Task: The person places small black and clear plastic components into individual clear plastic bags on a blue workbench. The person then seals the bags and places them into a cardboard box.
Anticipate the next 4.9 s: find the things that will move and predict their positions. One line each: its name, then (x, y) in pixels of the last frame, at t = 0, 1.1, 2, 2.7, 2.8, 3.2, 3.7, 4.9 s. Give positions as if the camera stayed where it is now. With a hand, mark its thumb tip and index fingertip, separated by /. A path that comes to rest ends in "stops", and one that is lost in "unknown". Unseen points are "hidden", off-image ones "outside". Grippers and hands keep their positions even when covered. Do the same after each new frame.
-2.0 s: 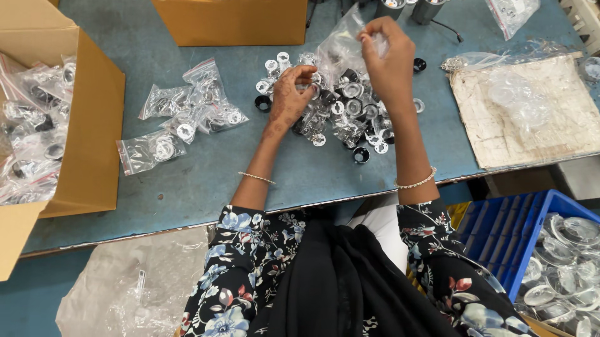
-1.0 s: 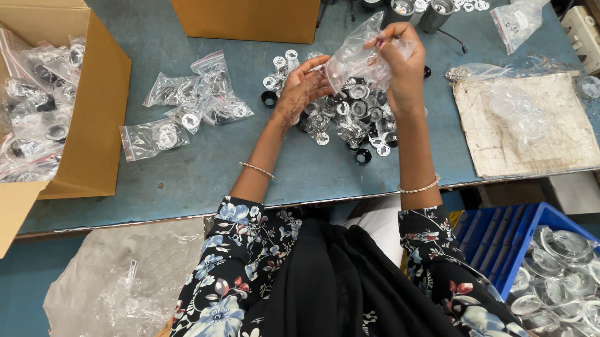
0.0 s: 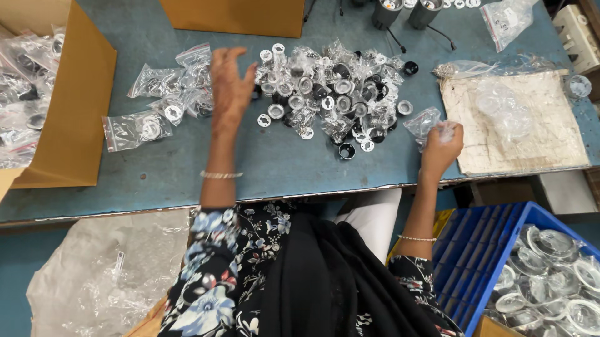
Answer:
bunch of empty clear zip bags: (429, 128) (423, 127) (435, 141) (322, 185) (321, 186) (310, 186) (311, 191) (311, 192)
small clear zip bag of parts: (137, 130) (142, 125) (158, 127) (292, 167) (291, 165) (288, 162) (291, 169) (293, 163)
left hand: (255, 66)/(242, 50) (118, 140)/(116, 140) (166, 138)/(167, 136) (310, 180)/(308, 185) (310, 179)/(306, 183) (299, 179)/(297, 177) (295, 183)/(290, 185) (299, 176)/(293, 181)
right hand: (432, 131)/(439, 129) (428, 129)/(433, 126) (440, 136)/(449, 134) (312, 171)/(312, 175) (311, 169)/(310, 171) (306, 169)/(303, 170) (304, 177)/(302, 182) (305, 173)/(298, 176)

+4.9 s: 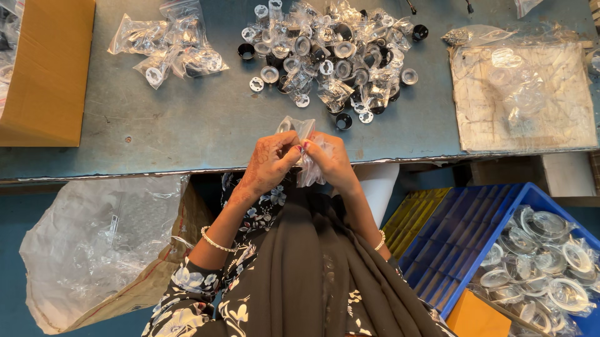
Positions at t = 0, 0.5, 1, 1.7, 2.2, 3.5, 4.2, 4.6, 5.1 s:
bunch of empty clear zip bags: (313, 165) (310, 163) (318, 166) (359, 93) outside outside outside outside (424, 79)
small clear zip bag of parts: (295, 133) (293, 138) (300, 122) (328, 61) (355, 14) outside outside outside hidden
black round plastic cap: hidden hidden hidden hidden hidden outside hidden hidden (297, 29)
left hand: (301, 147)/(294, 153) (286, 138)/(276, 134) (283, 113)/(276, 115) (310, 59)/(316, 53) (323, 22)/(328, 13) (324, 2)/outside (332, 4)/(331, 1) outside outside
right hand: (308, 144)/(300, 148) (300, 149)/(298, 151) (318, 128)/(308, 156) (366, 67)/(363, 68) outside outside outside outside (426, 66)/(423, 62)

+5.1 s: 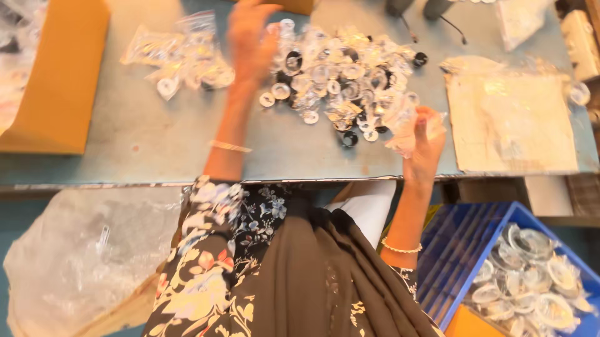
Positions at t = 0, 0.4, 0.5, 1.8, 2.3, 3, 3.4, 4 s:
bunch of empty clear zip bags: (417, 129) (427, 147) (426, 152) (373, 190) (345, 197) (339, 198) (343, 194) (339, 193)
small clear zip bag of parts: (169, 82) (201, 74) (201, 80) (358, 158) (332, 148) (343, 168) (351, 160) (341, 163)
left hand: (275, 31)/(273, 12) (203, 94)/(191, 78) (198, 93)/(190, 84) (327, 152)/(328, 149) (328, 170)/(324, 170) (328, 176)/(319, 182) (336, 179)/(328, 168) (323, 184)/(318, 180)
right hand: (420, 118)/(416, 113) (431, 148)/(434, 144) (432, 147)/(433, 146) (360, 176)/(358, 175) (332, 177)/(333, 181) (336, 175)/(326, 176) (340, 171)/(333, 171) (333, 176)/(332, 180)

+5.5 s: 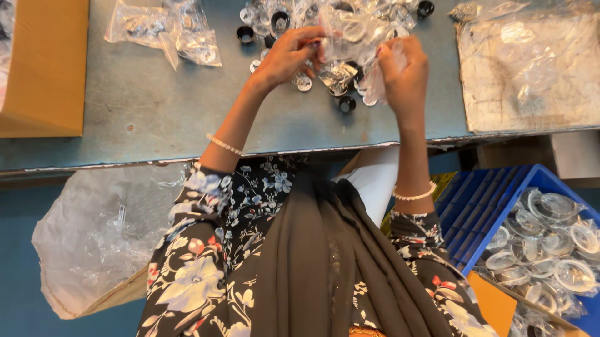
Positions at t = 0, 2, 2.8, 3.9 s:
bunch of empty clear zip bags: (380, 77) outside outside (337, 25)
small clear zip bag of parts: (352, 36) outside outside hidden
left hand: (319, 45)/(334, 35) outside (333, 0)/outside (325, 9)/(371, 13)
right hand: (382, 49)/(382, 52) outside outside (324, 8)/(334, 6)

